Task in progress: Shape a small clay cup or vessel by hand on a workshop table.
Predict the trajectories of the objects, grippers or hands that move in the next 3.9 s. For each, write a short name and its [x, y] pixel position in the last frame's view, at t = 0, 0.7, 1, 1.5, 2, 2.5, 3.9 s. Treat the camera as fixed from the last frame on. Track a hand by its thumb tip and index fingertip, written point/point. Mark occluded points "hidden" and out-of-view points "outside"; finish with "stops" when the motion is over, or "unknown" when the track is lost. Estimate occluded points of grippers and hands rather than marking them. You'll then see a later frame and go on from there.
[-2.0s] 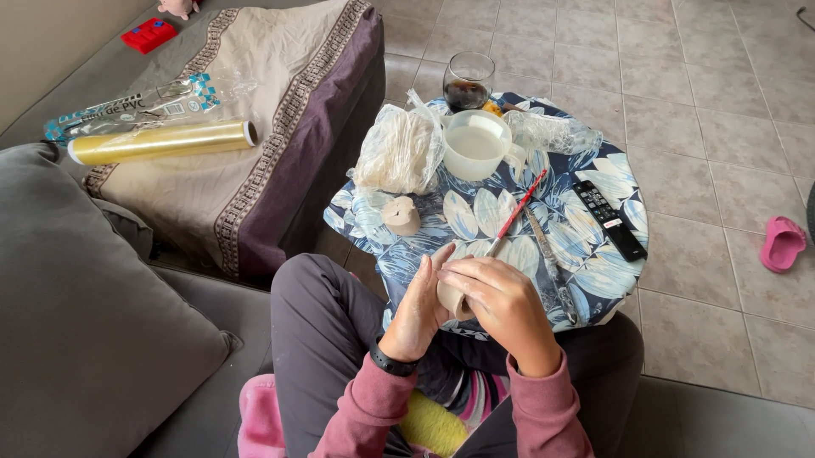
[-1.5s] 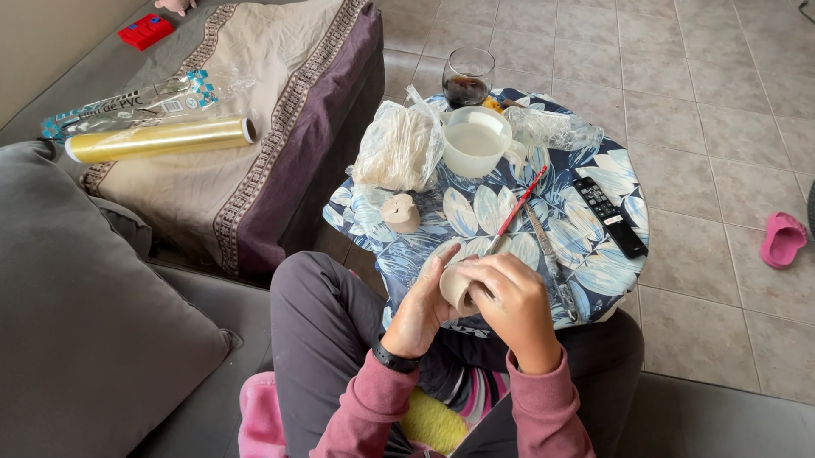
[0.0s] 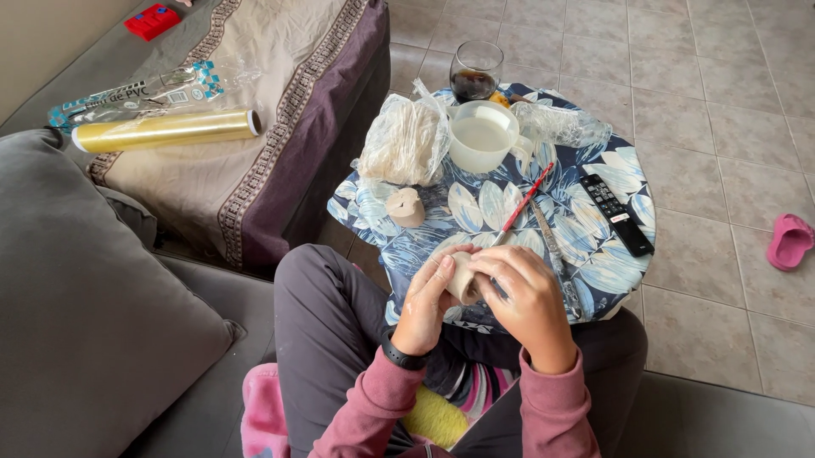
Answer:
small beige clay cup: [463, 276] [472, 276] [475, 271] [474, 277] [484, 282] [482, 280] [464, 268]
left hand: [450, 256]/[470, 246] [464, 275]/[446, 223] [457, 268]/[443, 227] [475, 288]/[468, 249] [485, 307]/[472, 244] [474, 294]/[465, 246] [463, 284]/[457, 244]
right hand: [474, 265]/[468, 264] [476, 262]/[470, 246] [478, 262]/[476, 250] [476, 266]/[476, 240] [483, 258]/[486, 263] [489, 259]/[505, 241] [474, 268]/[473, 254]

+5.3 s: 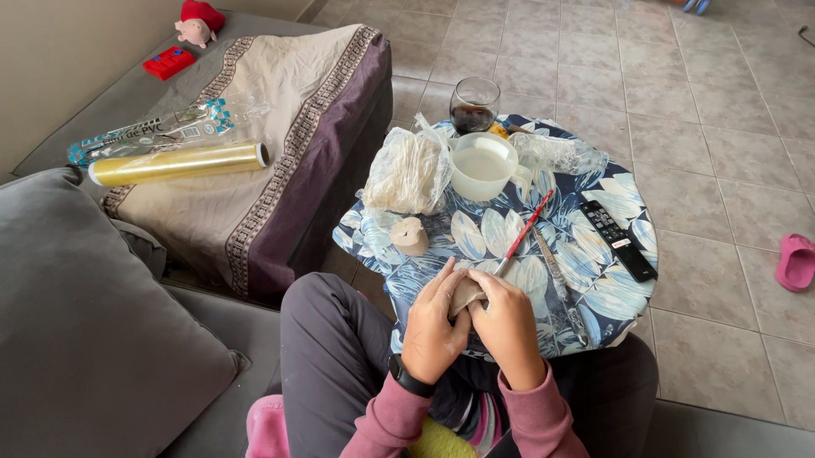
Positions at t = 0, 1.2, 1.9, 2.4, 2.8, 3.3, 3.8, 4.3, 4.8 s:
small beige clay cup: [465, 296] [473, 311] [463, 320] [457, 318] stops
left hand: [464, 313]/[463, 269] [430, 288]/[448, 264] [447, 289]/[469, 273] [446, 294]/[458, 269] [444, 293]/[455, 267] [445, 298]/[434, 259] [443, 298]/[438, 259] [432, 296]/[425, 260] [427, 285]/[450, 257]
right hand: [475, 300]/[470, 271] [479, 312]/[473, 257] [468, 315]/[459, 288] [459, 314]/[452, 291] [461, 318]/[446, 280] [463, 314]/[451, 284] [458, 311]/[450, 286] [461, 316]/[455, 259] [461, 298]/[458, 286]

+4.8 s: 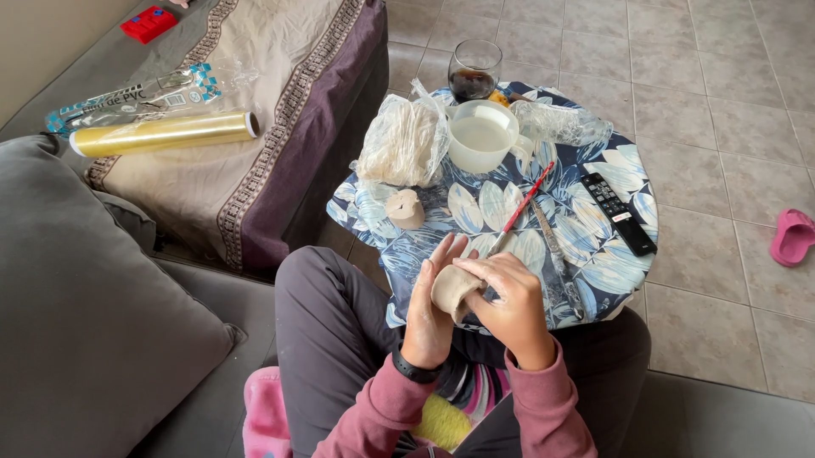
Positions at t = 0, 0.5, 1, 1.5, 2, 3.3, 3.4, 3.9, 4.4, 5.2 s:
small beige clay cup: [456, 291] [455, 294] [446, 298] [456, 298] [467, 288] [474, 296] [481, 295] [479, 308] [481, 304] [470, 286]
left hand: [426, 263]/[449, 234] [454, 275]/[442, 241] [444, 294]/[405, 240] [449, 300]/[409, 238] [434, 275]/[444, 233] [466, 303]/[453, 240] [474, 311]/[473, 256] [469, 298]/[483, 274] [468, 287]/[487, 278] [455, 291]/[444, 240]
right hand: [460, 276]/[457, 264] [463, 277]/[443, 257] [449, 294]/[439, 266] [455, 301]/[448, 273] [481, 282]/[458, 255] [479, 277]/[470, 261] [482, 272]/[477, 255] [474, 280]/[466, 291] [479, 272]/[472, 279] [473, 267]/[465, 251]

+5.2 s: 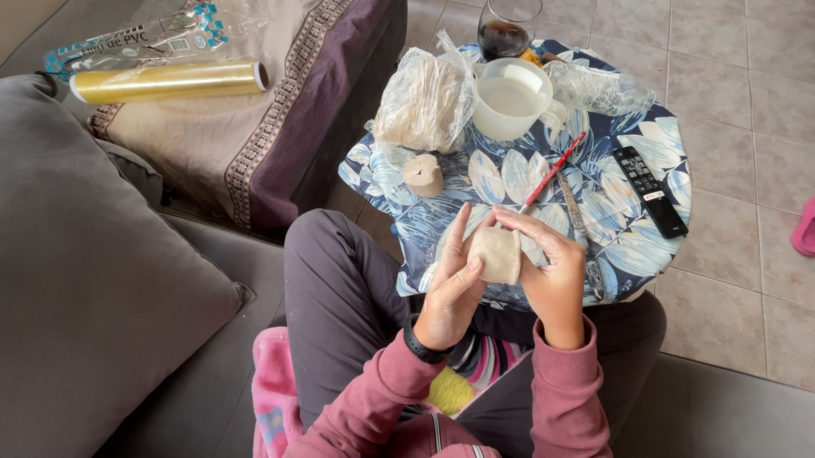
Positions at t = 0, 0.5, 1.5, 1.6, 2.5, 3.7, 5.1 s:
small beige clay cup: [495, 254] [513, 269] [481, 249] [492, 256] [496, 253] [507, 259] [502, 260]
left hand: [480, 259]/[469, 205] [492, 279]/[482, 208] [479, 264]/[445, 197] [488, 279]/[435, 197] [493, 251]/[501, 217] [496, 257]/[505, 217] [491, 254]/[471, 202]
right hand: [500, 234]/[494, 217] [492, 252]/[500, 234] [486, 246]/[494, 206] [485, 246]/[491, 217] [510, 253]/[501, 226] [514, 257]/[506, 225] [521, 239]/[497, 228]

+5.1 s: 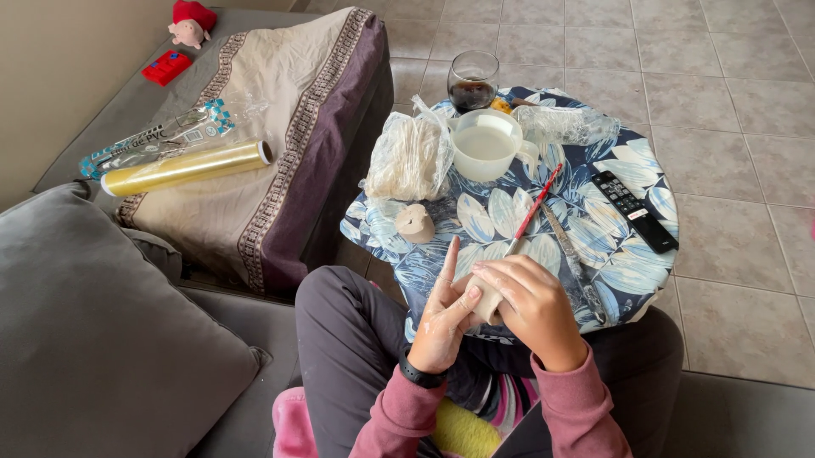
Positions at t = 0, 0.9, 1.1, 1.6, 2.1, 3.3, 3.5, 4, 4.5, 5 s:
small beige clay cup: [485, 295] [485, 299] [485, 299] [480, 293] [441, 281] [450, 310] [442, 306] [458, 309] [453, 304] [456, 300]
left hand: [476, 290]/[453, 243] [470, 281]/[477, 261] [472, 279]/[484, 269] [466, 276]/[482, 268] [406, 273]/[439, 254] [434, 281]/[454, 262] [431, 276]/[452, 258] [439, 277]/[467, 270] [445, 276]/[462, 251] [439, 275]/[459, 248]
right hand: [497, 273]/[471, 267] [488, 276]/[469, 269] [488, 276]/[474, 270] [491, 282]/[472, 262] [466, 288]/[469, 250] [456, 285]/[445, 284] [454, 289]/[440, 282] [464, 290]/[450, 282] [457, 286]/[438, 283] [458, 293]/[441, 255]

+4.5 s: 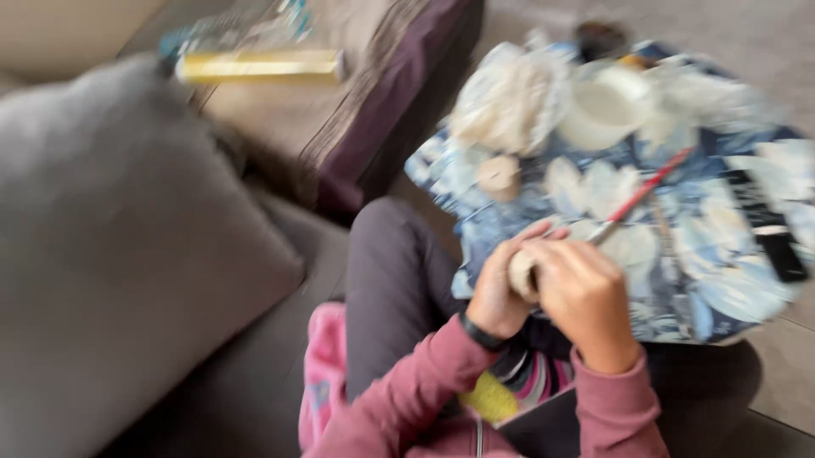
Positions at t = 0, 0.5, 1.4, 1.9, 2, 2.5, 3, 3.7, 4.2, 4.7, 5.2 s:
small beige clay cup: [526, 274] [534, 270] [550, 277] [547, 271] [545, 273] [525, 273] [538, 269] [544, 266] [537, 269] [547, 292] [550, 293]
left hand: [523, 241]/[546, 219] [518, 239]/[548, 215] [519, 247]/[535, 208] [538, 253]/[554, 228] [528, 250]/[550, 236] [491, 234]/[516, 248] [476, 241]/[525, 210] [523, 233]/[558, 221] [508, 243]/[534, 213] [535, 249]/[561, 235] [540, 259]/[557, 225]
right hand: [542, 257]/[522, 248] [543, 264]/[539, 219] [568, 271]/[568, 248] [569, 277]/[572, 213] [562, 280]/[576, 210] [524, 280]/[538, 225] [551, 269]/[563, 241] [572, 276]/[599, 203] [554, 261]/[558, 242] [561, 283]/[552, 258] [560, 282]/[559, 261]

